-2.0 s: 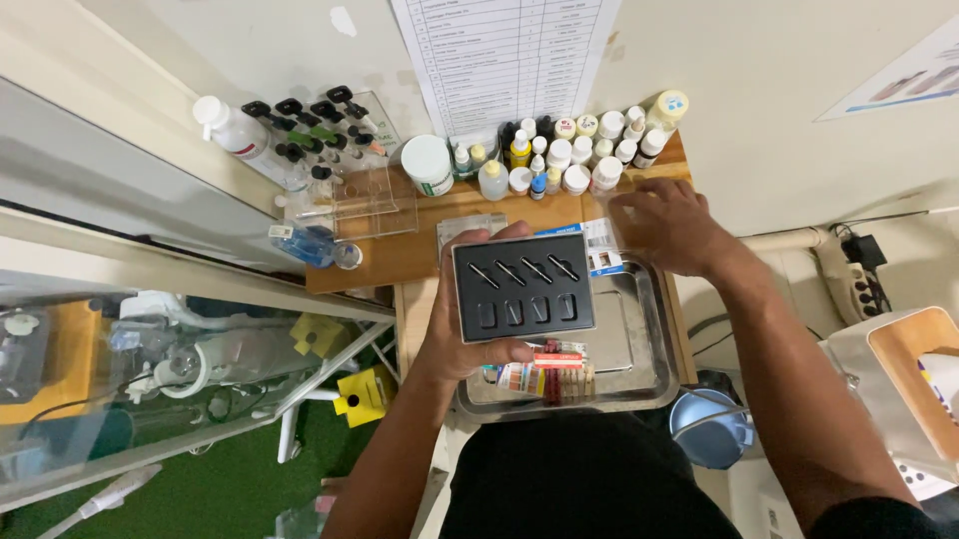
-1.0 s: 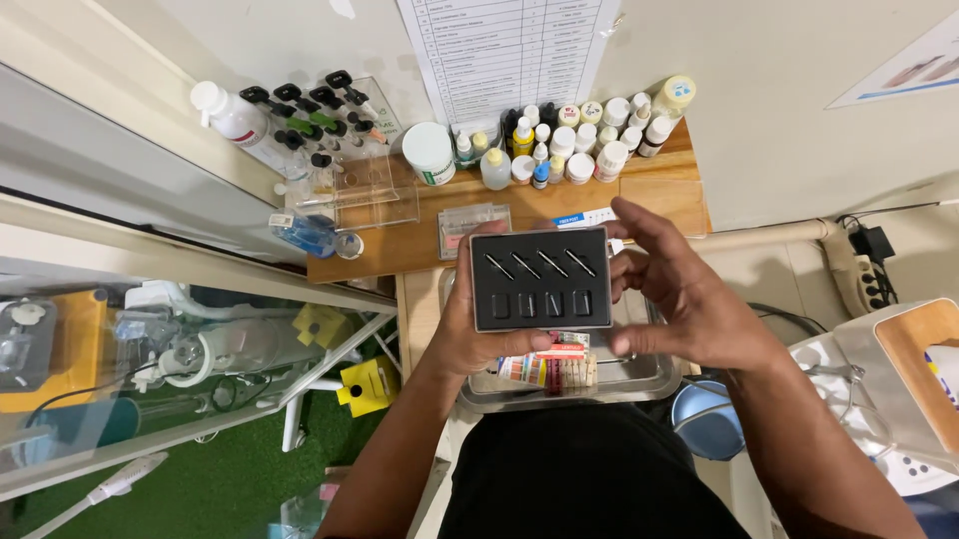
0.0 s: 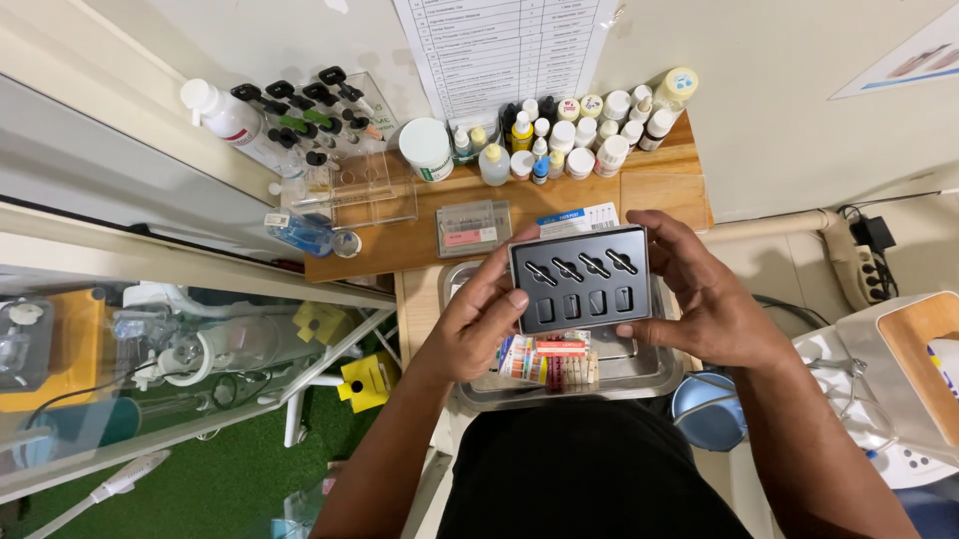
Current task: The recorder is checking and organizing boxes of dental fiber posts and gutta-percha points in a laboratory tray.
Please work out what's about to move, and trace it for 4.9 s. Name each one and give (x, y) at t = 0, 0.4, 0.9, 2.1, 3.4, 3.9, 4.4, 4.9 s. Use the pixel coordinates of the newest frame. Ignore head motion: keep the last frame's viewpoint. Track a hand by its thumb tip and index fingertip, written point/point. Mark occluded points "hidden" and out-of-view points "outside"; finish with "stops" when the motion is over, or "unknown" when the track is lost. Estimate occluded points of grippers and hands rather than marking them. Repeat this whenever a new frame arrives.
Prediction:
fiber post case with black insert: (581, 280) (595, 286) (633, 248) (575, 228) (517, 229) (536, 238) (549, 249) (550, 248)
blue and white fiber post card: (578, 220) (578, 220) hidden hidden (609, 218) (635, 187) (550, 237) (550, 239)
left hand: (522, 295)/(530, 230) (531, 303)/(533, 233) (523, 256)/(548, 174) (496, 238)/(498, 171) (453, 244)/(452, 187) (435, 217)/(485, 192) (484, 235)/(494, 195) (497, 246)/(493, 192)
right hand: (622, 341)/(632, 217) (639, 349)/(646, 223) (686, 331)/(697, 161) (623, 296)/(644, 156) (615, 267)/(598, 189) (666, 257)/(667, 127) (589, 295)/(557, 174) (589, 299)/(559, 178)

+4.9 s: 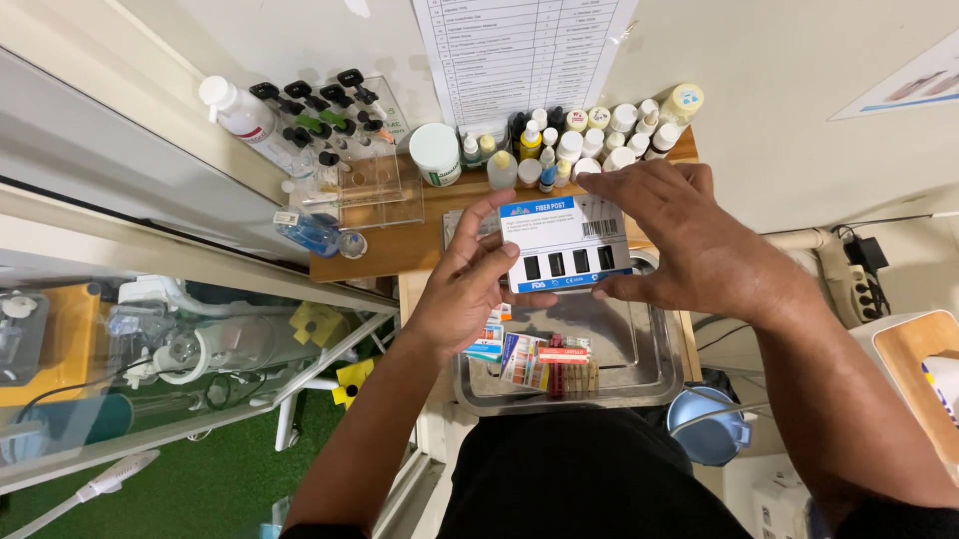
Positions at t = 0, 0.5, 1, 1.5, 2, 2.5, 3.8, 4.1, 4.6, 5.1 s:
fiber post case with black insert: (566, 252) (550, 246) (556, 250) (555, 252) (554, 250) (569, 256) (567, 253) (577, 250) (580, 259) (574, 278)
blue and white fiber post card: (565, 243) (550, 237) (556, 243) (555, 245) (554, 241) (569, 247) (568, 246) (577, 243) (580, 253) (574, 272)
clear plastic case lid: hidden (666, 212) (665, 210) (666, 210) (691, 187) (573, 247) (568, 246) (577, 243) (580, 253) (574, 272)
left hand: (513, 247)/(511, 194) (496, 243)/(496, 192) (500, 247)/(502, 195) (497, 250)/(501, 196) (478, 222)/(501, 195) (485, 217)/(521, 198) (517, 244)/(519, 195) (530, 255)/(529, 209) (538, 268)/(548, 246) (538, 261)/(539, 231)
right hand: (604, 303)/(580, 181) (676, 255)/(675, 188) (674, 256)/(675, 187) (675, 252)/(680, 186) (701, 250)/(724, 137) (604, 307)/(589, 192) (617, 212)/(599, 192) (624, 205)/(608, 197) (626, 207)/(608, 207) (619, 218)/(607, 229)

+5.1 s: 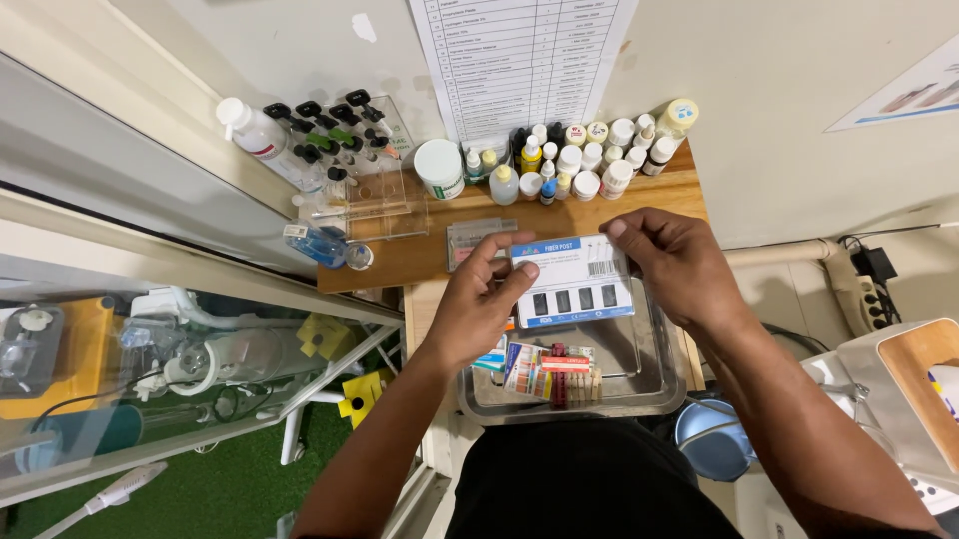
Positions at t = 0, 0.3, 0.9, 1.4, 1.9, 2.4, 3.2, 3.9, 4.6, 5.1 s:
fiber post case with black insert: (571, 286) (566, 284) (569, 271) (587, 241) (576, 245) (577, 249) (543, 248) (491, 252) (498, 255) (490, 251)
blue and white fiber post card: (571, 280) (566, 279) (569, 265) (587, 237) (576, 241) (577, 246) (543, 244) (493, 244) (498, 248) (490, 245)
clear plastic case lid: (571, 280) (566, 279) (569, 265) (587, 237) (576, 241) (577, 246) (543, 244) (493, 244) (498, 248) (490, 245)
clear box with pink label: (475, 240) (475, 240) (475, 240) (475, 240) (475, 240) (488, 253) (438, 254) (450, 252) (490, 242) (484, 243)
left hand: (535, 270)/(536, 240) (532, 270)/(528, 239) (533, 291)/(528, 261) (451, 251)/(427, 215) (490, 280)/(480, 207) (478, 279)/(483, 207) (442, 285)/(434, 216) (448, 284)/(445, 214) (476, 273)/(485, 212) (511, 349)/(523, 276)
right hand: (614, 227)/(603, 238) (619, 228)/(606, 232) (607, 257)/(597, 247) (631, 240)/(623, 227) (615, 243)/(617, 237) (606, 278)/(606, 213) (584, 280)/(577, 221) (521, 278)/(513, 223) (523, 280)/(518, 214) (576, 307)/(571, 284)

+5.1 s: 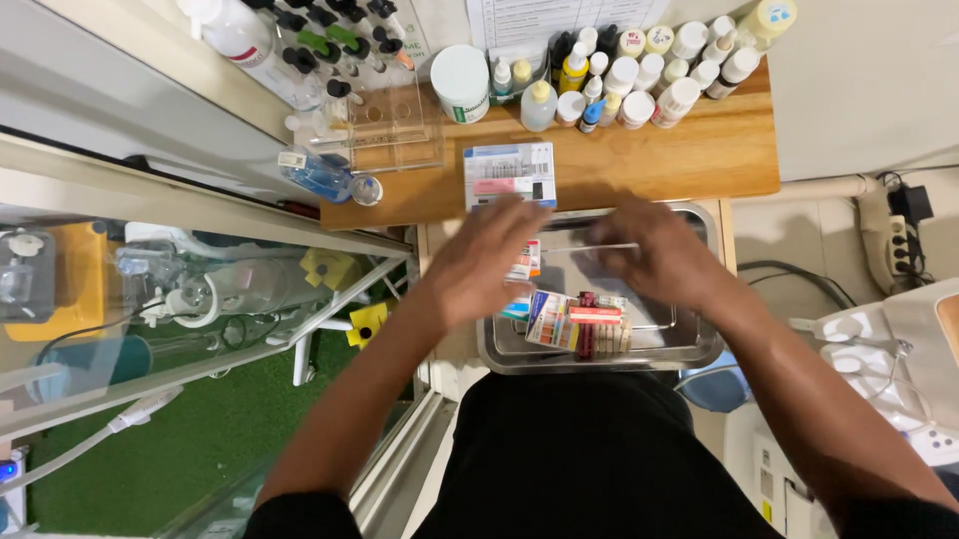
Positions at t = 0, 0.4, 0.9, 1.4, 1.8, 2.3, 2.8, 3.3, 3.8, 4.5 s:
gutta-percha box with dark blue label: (548, 319) (548, 319) hidden hidden hidden hidden (586, 264) (610, 232) (595, 226) (627, 194)
dental points box with yellow edge: (566, 325) (566, 325) (564, 318) (580, 298) (587, 285) (582, 284) (593, 300) stops
clear vial case with red label: (598, 323) (584, 320) (587, 320) (630, 316) (636, 322) (644, 330) (680, 350) stops
left hand: (530, 293)/(548, 214) (538, 347)/(574, 273) (548, 337)/(586, 270) (561, 330)/(593, 246) (572, 318)/(592, 231) (564, 315)/(584, 233) (589, 300)/(590, 203) (588, 260)/(582, 212) (589, 232)/(582, 187) (610, 221)/(595, 145)
right hand: (603, 251)/(600, 225) (578, 335)/(571, 294) (586, 340)/(588, 288) (619, 337)/(605, 280) (604, 335)/(600, 297) (619, 328)/(613, 305) (603, 281)/(599, 249) (625, 240)/(636, 211) (615, 217)/(609, 180) (648, 229)/(659, 150)

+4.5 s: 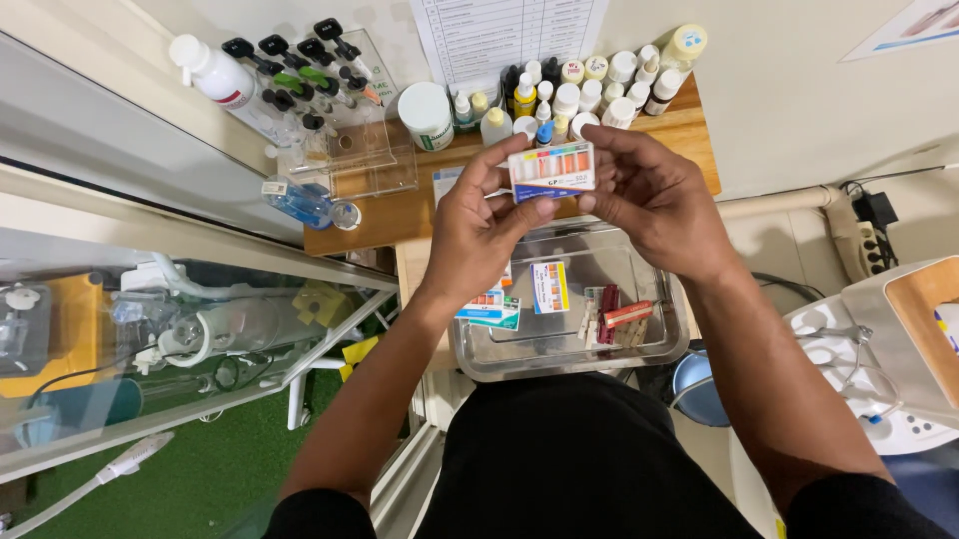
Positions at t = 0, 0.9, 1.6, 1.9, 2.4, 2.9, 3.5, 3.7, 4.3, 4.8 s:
gutta-percha box with dark blue label: (551, 171) (556, 168) (576, 192) (583, 197) (584, 200) (583, 200) (587, 197) (586, 197) (577, 193) (571, 181)
left hand: (549, 204)/(528, 137) (542, 207)/(526, 135) (553, 239)/(534, 152) (558, 246)/(540, 157) (560, 248)/(542, 158) (558, 246)/(540, 160) (561, 244)/(545, 161) (562, 244)/(543, 162) (553, 238)/(539, 160) (503, 231)/(492, 182)
right hand: (583, 207)/(582, 135) (584, 195)/(586, 132) (613, 225)/(618, 148) (621, 234)/(628, 154) (624, 235)/(629, 158) (623, 236)/(627, 157) (625, 230)/(629, 155) (625, 228)/(628, 154) (610, 227)/(617, 150) (592, 215)/(591, 161)

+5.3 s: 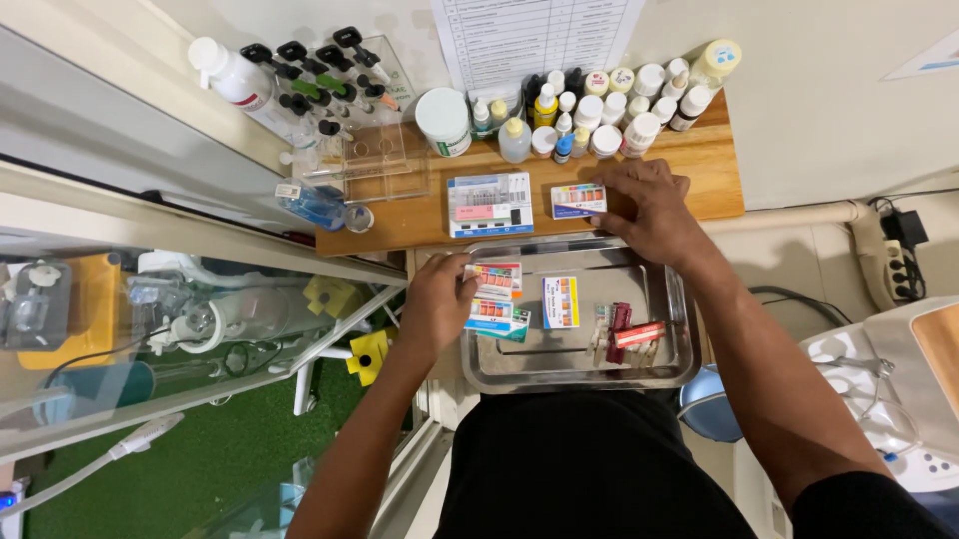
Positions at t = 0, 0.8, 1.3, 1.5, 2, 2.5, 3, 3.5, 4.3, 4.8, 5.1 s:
white gutta-percha box with orange points: (491, 280) (487, 277) (488, 279) (491, 280) (511, 270) (580, 257) (645, 265) (664, 256) (665, 218) (677, 222) (665, 227)
left hand: (475, 280)/(468, 261) (471, 274)/(469, 259) (476, 279)/(475, 262) (477, 281)/(474, 262) (496, 272)/(490, 253) (535, 267)/(539, 231) (571, 292)/(577, 227) (590, 305)/(593, 217) (569, 224)/(580, 181) (575, 229)/(588, 204) (573, 234)/(579, 189)
right hand: (595, 227)/(591, 183) (560, 260)/(559, 231) (522, 305)/(511, 268) (521, 306)/(510, 266) (535, 299)/(527, 253) (596, 295)/(596, 228) (652, 309)/(652, 236) (665, 296)/(663, 222) (669, 254)/(672, 208) (685, 252)/(698, 180) (677, 259)/(676, 184)

